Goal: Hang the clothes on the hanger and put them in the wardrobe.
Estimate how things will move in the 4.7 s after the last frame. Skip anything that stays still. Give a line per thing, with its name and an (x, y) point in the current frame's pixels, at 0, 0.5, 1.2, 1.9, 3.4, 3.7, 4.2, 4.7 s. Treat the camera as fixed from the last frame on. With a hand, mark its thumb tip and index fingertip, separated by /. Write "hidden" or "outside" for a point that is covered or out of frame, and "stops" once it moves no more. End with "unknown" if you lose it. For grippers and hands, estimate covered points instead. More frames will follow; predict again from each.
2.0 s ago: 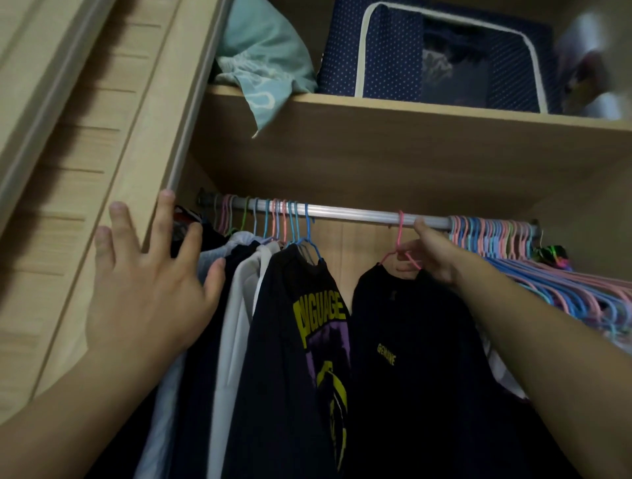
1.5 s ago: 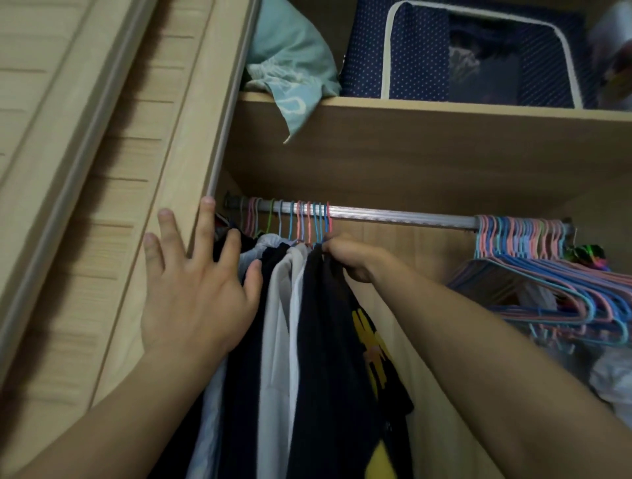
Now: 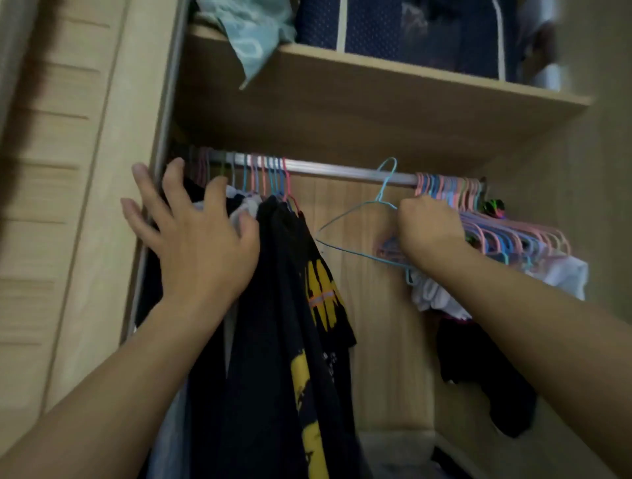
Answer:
light blue clothes hanger: (380, 219) outside hidden hidden hidden hidden hidden hidden
left hand: (244, 215)/(222, 188) outside unknown

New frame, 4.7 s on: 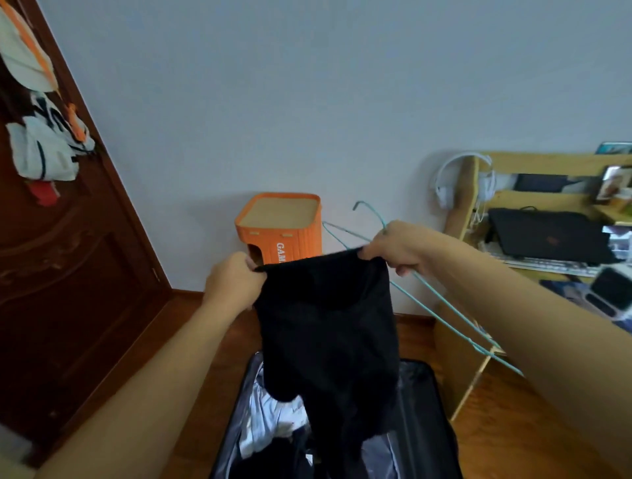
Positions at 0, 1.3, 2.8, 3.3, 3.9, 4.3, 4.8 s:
light blue clothes hanger: (410, 281) (442, 300) (366, 206) (385, 254) (410, 258) (452, 242) (434, 240)
black T-shirt with gray lettering: (331, 346) (332, 342) (322, 340) (340, 341) (471, 358) (434, 354) (428, 353)
left hand: (260, 274)/(258, 275) (265, 251)/(273, 252) (292, 246)/(314, 225) (224, 219)/(236, 220) (350, 319)/(329, 308) (359, 271)/(353, 265) (325, 264)/(322, 268)
right hand: (361, 258)/(380, 258) (401, 266)/(405, 265) (400, 203)/(392, 201) (393, 258)/(388, 263) (408, 251)/(406, 262) (450, 237)/(444, 249) (430, 237)/(422, 246)

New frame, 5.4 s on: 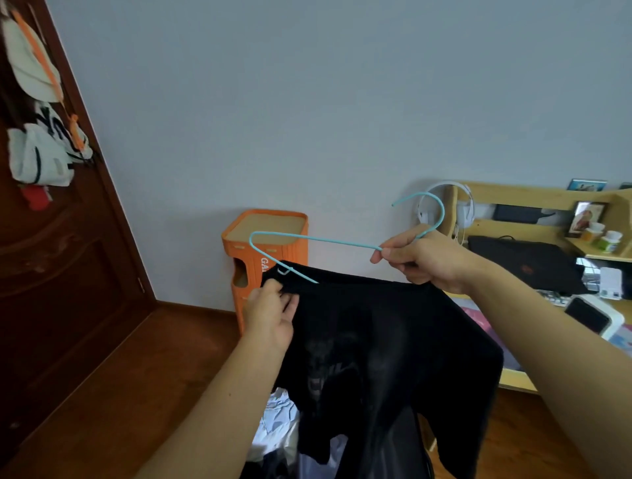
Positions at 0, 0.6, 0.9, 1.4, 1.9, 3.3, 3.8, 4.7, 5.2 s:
light blue clothes hanger: (385, 259) (386, 307) (355, 299) (331, 245) (268, 231) outside outside hidden hidden
black T-shirt with gray lettering: (375, 365) (333, 384) (340, 395) (324, 362) (264, 358) outside outside hidden hidden
left hand: (283, 285)/(283, 279) (244, 281)/(240, 278) (297, 276)/(283, 284) (269, 250)/(274, 254) (191, 243)/(199, 245) outside unknown
right hand: (386, 255)/(378, 264) (387, 307)/(385, 317) (350, 298)/(360, 307) (390, 275)/(386, 282) (307, 249)/(305, 249) outside unknown

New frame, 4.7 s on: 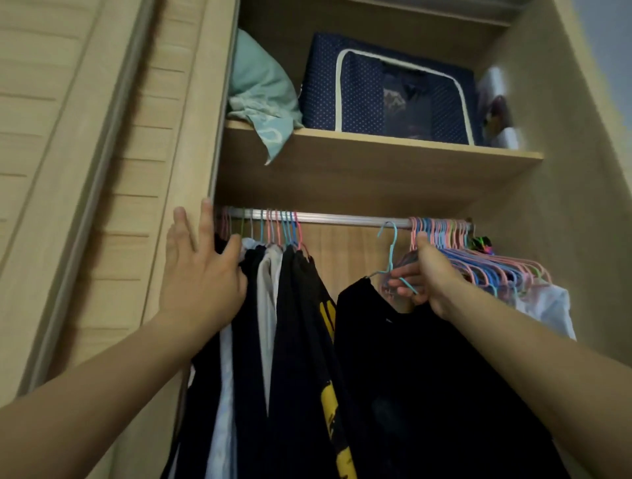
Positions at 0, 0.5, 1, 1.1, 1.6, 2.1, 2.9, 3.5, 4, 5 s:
light blue clothes hanger: (389, 275) (364, 240) (362, 252) (359, 251) (307, 246) (307, 246) (307, 246) hidden hidden hidden
black T-shirt with gray lettering: (430, 395) (394, 342) (397, 355) (395, 355) (330, 348) (330, 348) (330, 348) hidden hidden hidden
light pink clothes hanger: hidden hidden hidden hidden hidden (409, 255) (441, 394) hidden hidden hidden
left hand: (232, 278)/(226, 250) (237, 247)/(216, 237) (241, 251)/(220, 243) (242, 250)/(223, 243) (243, 248)/(225, 245) (245, 249)/(226, 248) (419, 404)/(421, 387) unknown
right hand: (421, 232)/(391, 276) (372, 205)/(368, 227) (386, 295)/(387, 290) (383, 290)/(377, 290) (335, 268)/(334, 280) (445, 267)/(445, 264) (531, 463)/(533, 466) unknown

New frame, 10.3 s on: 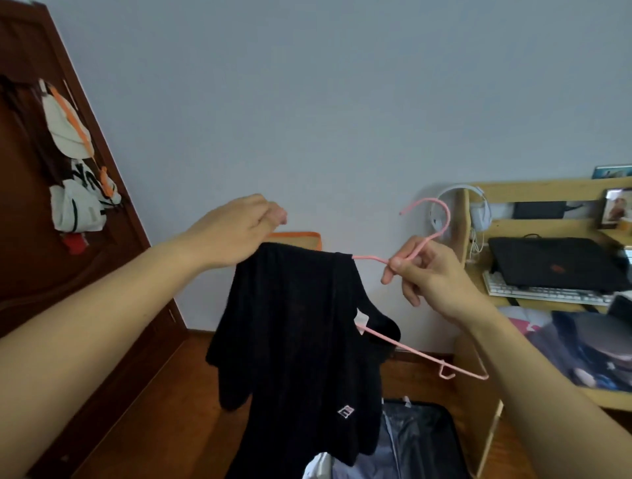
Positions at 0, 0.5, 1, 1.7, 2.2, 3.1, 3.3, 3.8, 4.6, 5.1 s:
light pink clothes hanger: (397, 277) (339, 257) (289, 262) (290, 264) (340, 246) (233, 245) (165, 254) outside outside hidden
black T-shirt with small chest logo: (301, 351) (293, 366) (278, 368) (312, 365) (315, 367) (258, 360) (206, 355) outside outside outside
left hand: (281, 209)/(284, 224) (320, 244)/(315, 247) (269, 252)/(265, 261) (273, 268)/(264, 277) (241, 273)/(228, 287) (162, 262)/(163, 264) (83, 285)/(86, 280) outside outside unknown
right hand: (392, 259)/(401, 267) (389, 233)/(395, 244) (341, 354)/(354, 355) (365, 277)/(363, 259) (378, 250)/(381, 255) (297, 250)/(290, 266) (253, 231)/(252, 251) (28, 266)/(52, 286) outside unknown

